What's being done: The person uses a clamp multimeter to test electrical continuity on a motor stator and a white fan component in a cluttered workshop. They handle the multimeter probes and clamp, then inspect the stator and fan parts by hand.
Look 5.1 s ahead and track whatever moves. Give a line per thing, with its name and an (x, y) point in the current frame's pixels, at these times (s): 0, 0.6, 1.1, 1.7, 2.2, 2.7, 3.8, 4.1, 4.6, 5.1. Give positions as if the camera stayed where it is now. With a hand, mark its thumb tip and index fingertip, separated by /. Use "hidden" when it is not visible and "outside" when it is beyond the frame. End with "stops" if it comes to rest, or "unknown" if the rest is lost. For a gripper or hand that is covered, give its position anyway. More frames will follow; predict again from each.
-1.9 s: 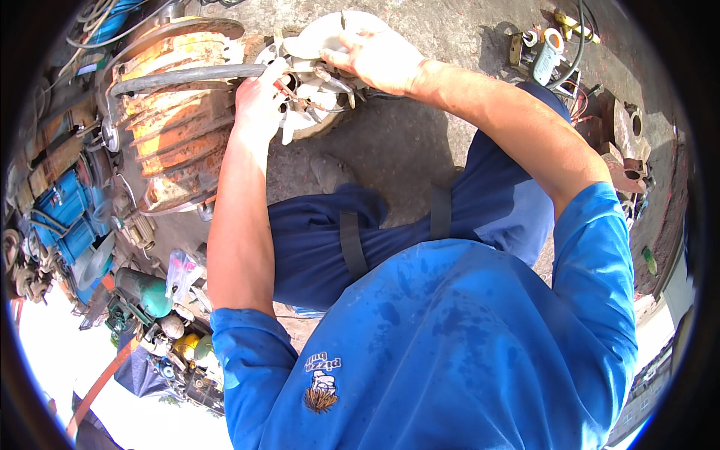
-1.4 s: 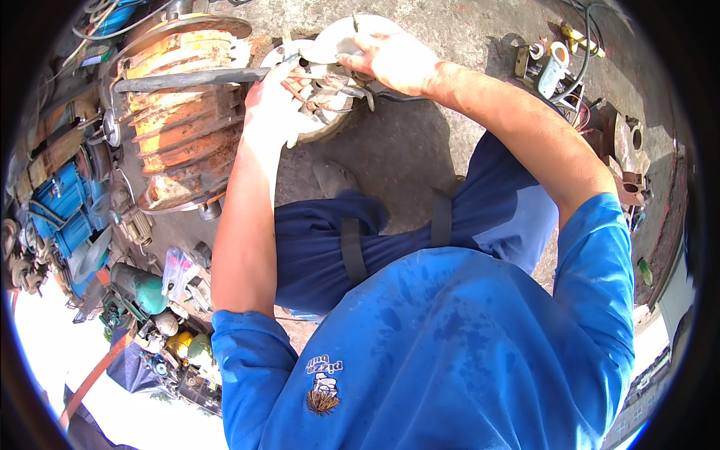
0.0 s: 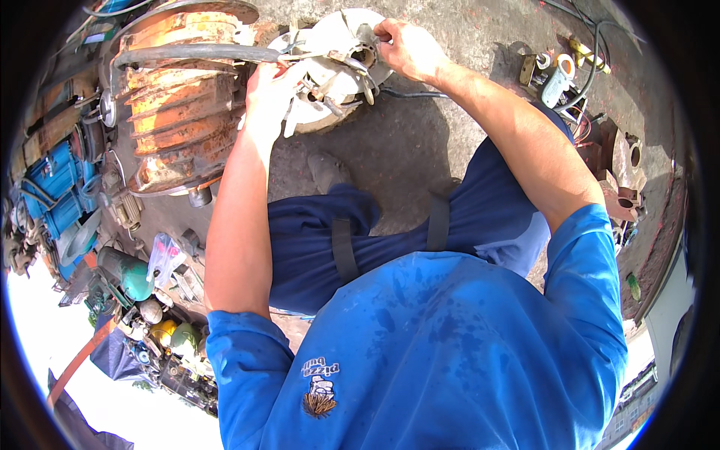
left hand: (305, 65)/(299, 65) (307, 73)/(305, 71) (277, 77)/(267, 77) (334, 111)/(299, 78) (263, 252)/(244, 233) (316, 333)/(305, 321) (316, 399)/(323, 399) (307, 406)/(313, 408) (291, 410)/(300, 413) (300, 410)/(308, 409)
right hand: (382, 42)/(379, 29) (363, 57)/(354, 38) (370, 31)/outside (436, 8)/outside (513, 126)/(516, 97) (484, 273)/(497, 239) outside/(478, 449) outside/(485, 449) outside/(501, 437) (513, 443)/(524, 419)

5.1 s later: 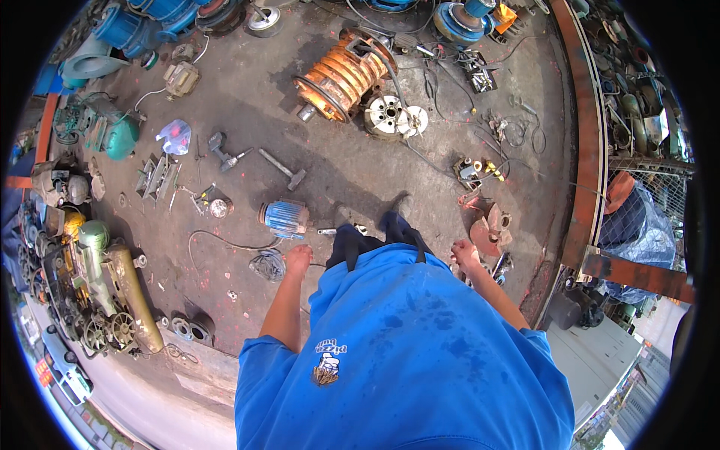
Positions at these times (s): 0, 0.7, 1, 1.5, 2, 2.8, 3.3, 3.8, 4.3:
left hand: (309, 248)/(312, 252) (310, 251)/(312, 254) (309, 250)/(312, 254) (312, 252)/(313, 255) (308, 251)/(311, 253) (288, 247)/(288, 249) (269, 220)/(274, 223) (241, 157)/(244, 166) (192, 87)/(192, 98)
right hand: (453, 247)/(453, 244) (450, 248)/(450, 246) (450, 249)/(450, 248) (450, 249)/(450, 246) (448, 248)/(447, 246) (432, 217)/(432, 216) (382, 129)/(381, 131) (404, 162)/(403, 160) (318, 109)/(321, 114)

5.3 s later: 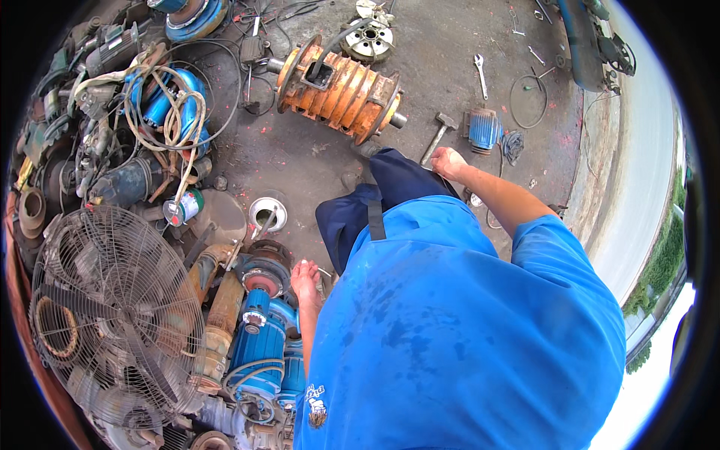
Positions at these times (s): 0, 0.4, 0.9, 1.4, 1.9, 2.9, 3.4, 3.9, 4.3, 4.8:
left hand: (304, 261)/(305, 260) (284, 257)/(287, 256) (235, 234)/(238, 235) (251, 228)/(251, 228) (225, 213)/(227, 214) (200, 191)/(203, 191) (214, 221)/(215, 219) (209, 221)/(210, 222) (221, 200)/(224, 199) (220, 209)/(222, 208)
right hand: (434, 163)/(431, 162) (403, 154)/(404, 153) (366, 200)/(370, 197) (387, 202)/(389, 201) (365, 194)/(368, 194) (320, 222)/(324, 219) (374, 261)/(375, 259) (357, 256)/(358, 253) (377, 239)/(377, 237) (371, 248)/(370, 246)

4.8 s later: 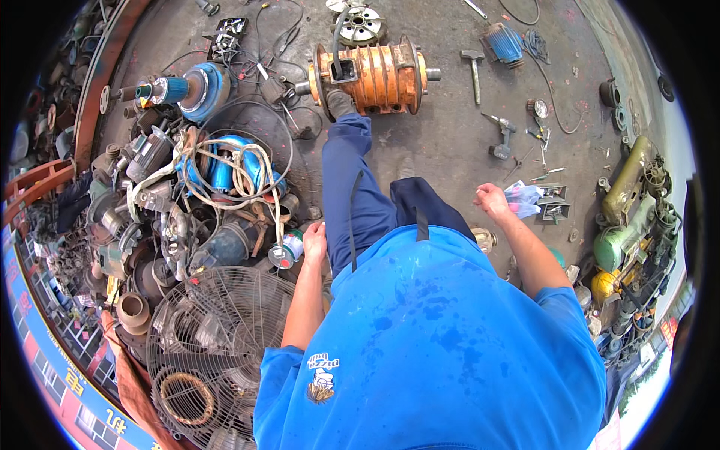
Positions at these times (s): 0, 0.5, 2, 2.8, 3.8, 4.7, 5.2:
left hand: (323, 223)/(325, 223) (328, 238)/(330, 237) (392, 146)/(393, 131) (401, 100)/(410, 89) (371, 98)/(380, 90) (373, 97)/(380, 89) (353, 103)/(345, 89)
right hand: (477, 190)/(475, 190) (482, 205)/(480, 203) (447, 218)/(452, 215) (415, 207)/(420, 199) (421, 203)/(423, 195) (419, 197)/(420, 189) (424, 194)/(425, 186)

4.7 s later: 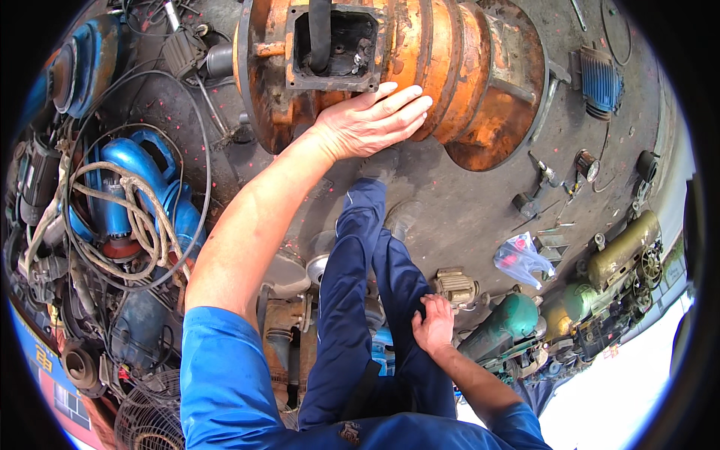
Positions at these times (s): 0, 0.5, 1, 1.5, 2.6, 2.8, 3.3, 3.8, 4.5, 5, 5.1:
left hand: (395, 128)/(419, 114) (341, 129)/(328, 98) (355, 125)/(348, 96) (377, 135)/(377, 104) (320, 123)/(285, 113) (319, 120)/(277, 113) (328, 125)/(282, 113) (340, 125)/(315, 109) (351, 123)/(324, 95) (408, 332)/(437, 309) (413, 384)/(453, 369)
right hand: (418, 315)/(424, 300) (427, 311)/(431, 297) (430, 302)/(431, 288) (429, 307)/(432, 291) (433, 295)/(429, 276) (447, 299)/(442, 280) (445, 292)/(440, 274) (418, 294)/(414, 279) (419, 301)/(420, 290) (378, 429)/(376, 423) (366, 443)/(354, 436)

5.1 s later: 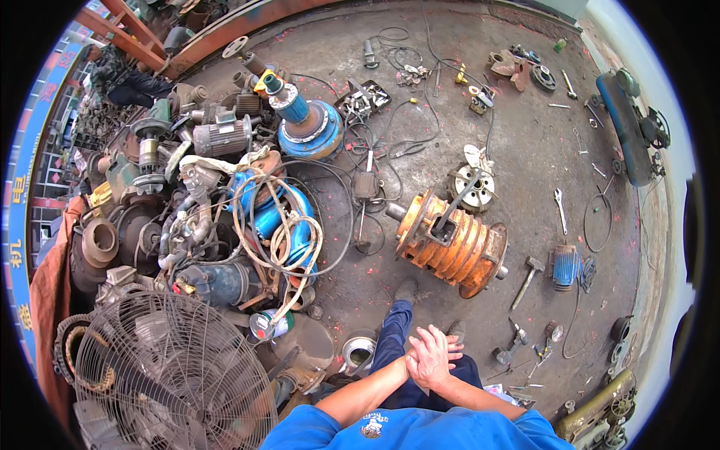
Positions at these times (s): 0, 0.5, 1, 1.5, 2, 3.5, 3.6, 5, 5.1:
left hand: (435, 336)/(452, 336) (475, 365)/(495, 361) (379, 389)/(374, 387) (387, 393)/(386, 392) (386, 397)/(386, 394) (387, 425)/(386, 417) (383, 437)/(382, 429) unknown
right hand: (410, 357)/(414, 335) (474, 372)/(476, 361) (529, 354)/(528, 352) (527, 366)/(525, 361) (517, 370)/(516, 367) (519, 392)/(521, 381) (520, 400)/(521, 388) (518, 438)/(517, 427) (518, 438)/(516, 427)

